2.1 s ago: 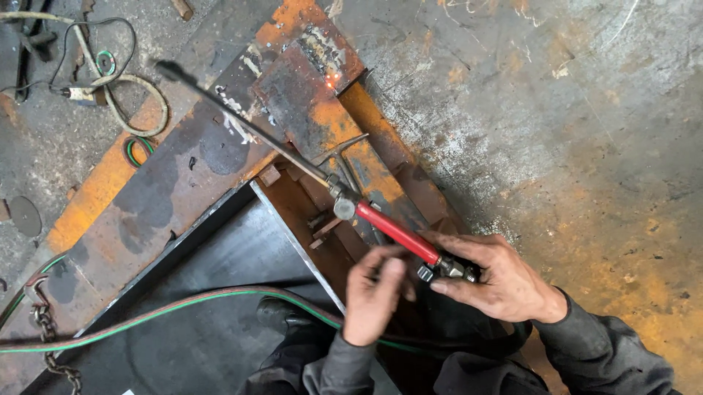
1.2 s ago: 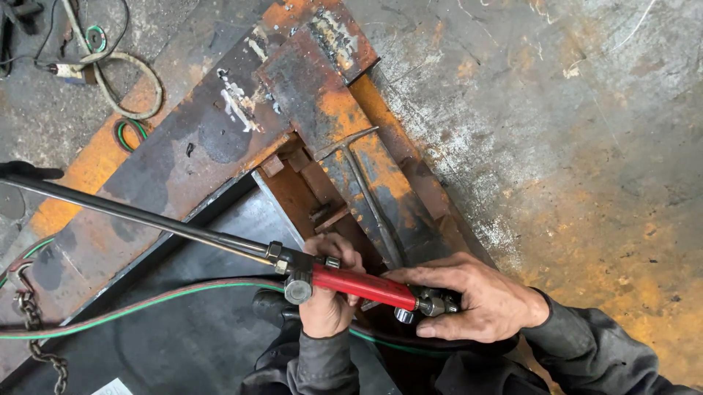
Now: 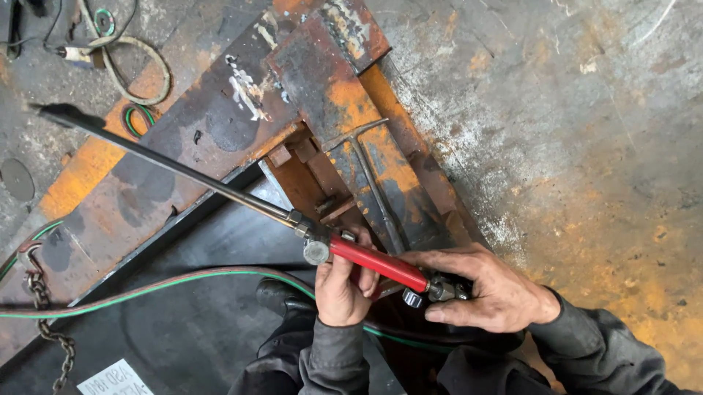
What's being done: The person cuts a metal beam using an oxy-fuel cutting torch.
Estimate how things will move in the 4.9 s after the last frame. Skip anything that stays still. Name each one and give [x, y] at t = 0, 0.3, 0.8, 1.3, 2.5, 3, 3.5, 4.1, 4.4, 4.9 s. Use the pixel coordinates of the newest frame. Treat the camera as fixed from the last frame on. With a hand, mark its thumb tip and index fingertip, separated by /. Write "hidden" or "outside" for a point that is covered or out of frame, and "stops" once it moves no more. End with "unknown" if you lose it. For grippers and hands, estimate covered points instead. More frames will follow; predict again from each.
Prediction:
red-handled cutting torch with hoses: [327, 240] [339, 242] [371, 236] [392, 206] [154, 311] [158, 301] [164, 289] stops
steel chipping hammer: [372, 184] [372, 184] [372, 184] [372, 184] [372, 184] [373, 199] [313, 127] [303, 108] [311, 97] [511, 167]
left hand: [337, 254]/[352, 233] [345, 254]/[357, 235] [347, 246]/[368, 223] [363, 227]/[385, 213] [169, 306]/[177, 306] [184, 302]/[193, 310] [226, 342]/[219, 333] [243, 323]/[237, 314] [245, 316]/[239, 306] [251, 325]/[258, 314]
right hand: [430, 318]/[400, 262] [437, 324]/[407, 266] [456, 312]/[432, 259] [487, 283]/[463, 234] [419, 264]/[431, 251] [416, 250]/[423, 240] [376, 141]/[363, 121] [348, 123]/[353, 104] [355, 117]/[362, 103] [519, 190]/[521, 192]

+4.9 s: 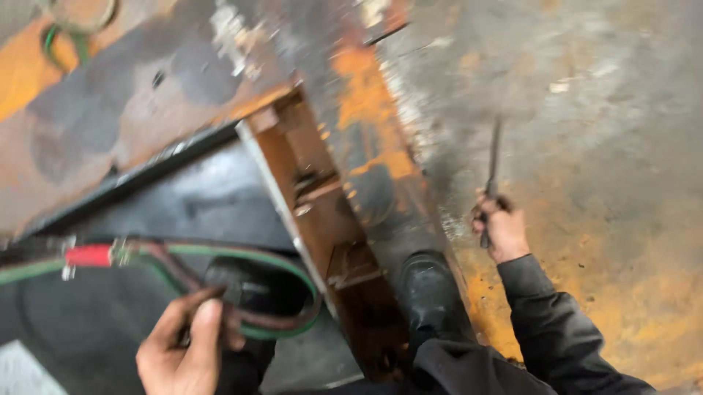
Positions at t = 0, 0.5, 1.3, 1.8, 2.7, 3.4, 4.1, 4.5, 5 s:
steel chipping hammer: [492, 176] [507, 193] [404, 33] [348, 26] [369, 130] [352, 53] [347, 93] [407, 232] [473, 246]
long rusty flat steel bar: [401, 225] [401, 225] [401, 225] [401, 225] [401, 225] [349, 241] [361, 244] [388, 256] [386, 286]
left hand: [216, 303]/[222, 291] [236, 280]/[261, 260] [303, 349]/[303, 336] unknown
right hand: [482, 196]/[480, 199] [499, 228]/[497, 224] [446, 100]/[443, 112] [415, 86]/[418, 106] [428, 157]/[441, 157] [409, 101]/[429, 111] [415, 141]/[427, 165] [450, 298]/[459, 314] [482, 308]/[494, 316]

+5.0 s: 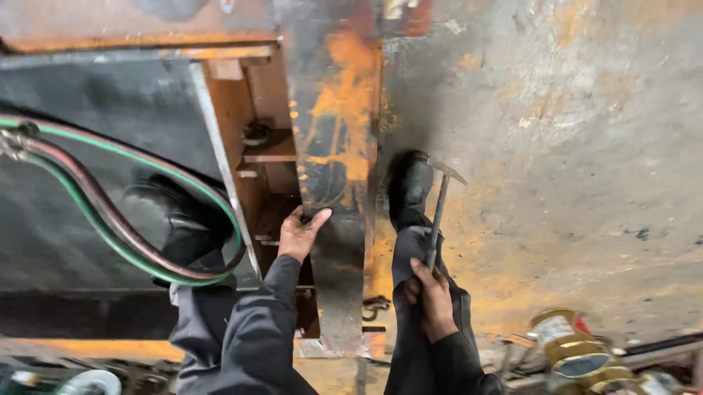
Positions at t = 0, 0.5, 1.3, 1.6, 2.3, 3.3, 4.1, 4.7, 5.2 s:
steel chipping hammer: [436, 223] [449, 230] [444, 222] [441, 224] [484, 185] outside outside outside hidden
long rusty flat steel bar: [336, 214] [308, 207] [313, 209] [305, 213] [356, 137] [389, 60] [374, 3] [337, 16] [371, 20]
left hand: [327, 215]/[314, 210] [334, 237]/[309, 233] [360, 235]/[341, 238] [350, 239]/[331, 242] [346, 205]/[330, 211] [268, 176]/[264, 170] [274, 262]/[293, 262] [270, 281]/[282, 281] [296, 243]/[305, 234]
right hand: [414, 263]/[420, 271] [423, 264]/[421, 270] [419, 256]/[421, 266] [423, 250]/[423, 259] [451, 241]/[454, 249] [237, 128]/[279, 115] [228, 88]/[250, 70] [169, 119]/[189, 108] [248, 112]/[259, 102]

